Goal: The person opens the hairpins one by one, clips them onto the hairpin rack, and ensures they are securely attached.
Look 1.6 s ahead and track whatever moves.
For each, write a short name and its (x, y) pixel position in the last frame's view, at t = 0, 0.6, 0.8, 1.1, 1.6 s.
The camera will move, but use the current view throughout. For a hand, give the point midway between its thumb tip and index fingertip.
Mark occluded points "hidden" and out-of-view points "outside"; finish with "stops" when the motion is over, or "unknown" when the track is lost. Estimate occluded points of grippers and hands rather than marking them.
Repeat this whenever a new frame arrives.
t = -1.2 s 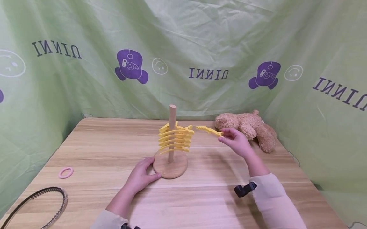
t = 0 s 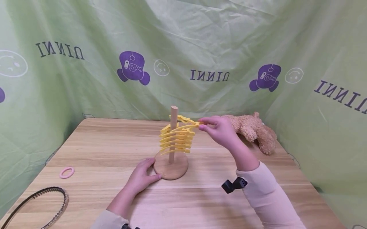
yellow hair clip: (185, 123) (178, 124) (178, 125) (178, 125) hidden
right hand: (199, 124) (189, 125) stops

